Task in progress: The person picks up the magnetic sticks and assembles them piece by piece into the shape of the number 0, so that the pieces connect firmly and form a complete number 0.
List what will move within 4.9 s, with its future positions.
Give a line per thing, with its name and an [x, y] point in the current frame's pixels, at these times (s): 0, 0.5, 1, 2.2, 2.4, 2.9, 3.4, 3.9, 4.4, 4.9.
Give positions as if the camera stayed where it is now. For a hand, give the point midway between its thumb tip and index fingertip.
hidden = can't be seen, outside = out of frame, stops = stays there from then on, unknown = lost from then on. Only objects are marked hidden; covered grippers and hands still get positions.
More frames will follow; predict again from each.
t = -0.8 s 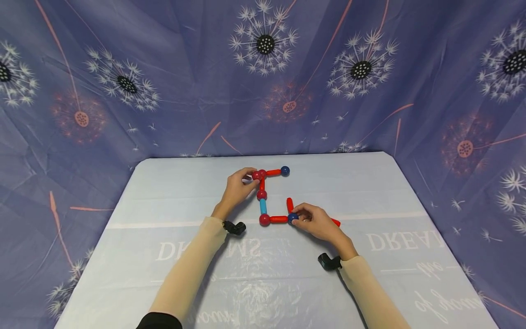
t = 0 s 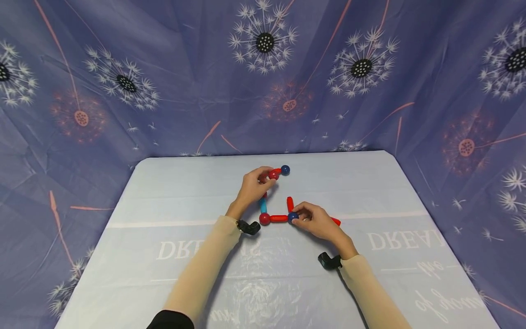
red magnetic ball: [274, 175] [282, 181] [284, 183] [287, 189] [286, 190] stops
left hand: [274, 175] [284, 182] [285, 183] [287, 190] [287, 190] [288, 192] [288, 193] [284, 189] [269, 188] [265, 193]

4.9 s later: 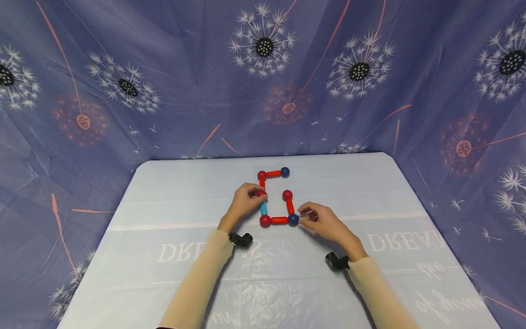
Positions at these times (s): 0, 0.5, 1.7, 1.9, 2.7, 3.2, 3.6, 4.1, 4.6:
red magnetic stick: [333, 221] [331, 220] [314, 204] [311, 199] [300, 190] [294, 182] [290, 183] stops
right hand: [300, 219] [324, 220] [309, 205] [307, 200] [299, 186] [294, 179] [290, 179] stops

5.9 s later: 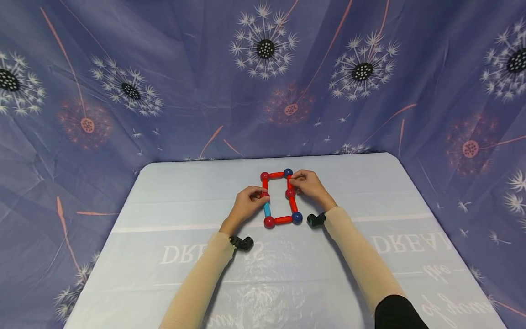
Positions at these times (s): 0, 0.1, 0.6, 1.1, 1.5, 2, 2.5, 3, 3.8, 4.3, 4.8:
left hand: [268, 196] [268, 196] [268, 196] [268, 196] [268, 196] [265, 194] [262, 193] [262, 193] [267, 193] [264, 195] [265, 217]
right hand: [291, 180] [291, 180] [290, 180] [291, 180] [291, 181] [289, 188] [284, 192] [289, 189] [290, 187] [292, 191] [298, 215]

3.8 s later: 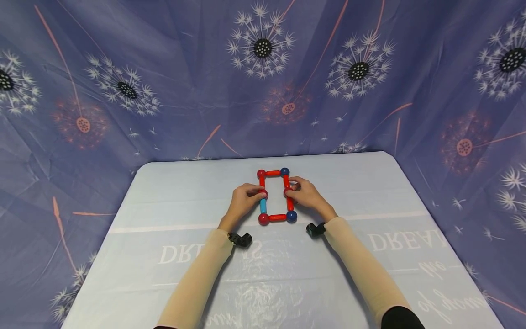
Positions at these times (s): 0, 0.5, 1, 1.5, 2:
left hand: [265, 192] [262, 194] [263, 216] [266, 218] [260, 213]
right hand: [287, 186] [290, 190] [296, 214] [291, 215] [285, 210]

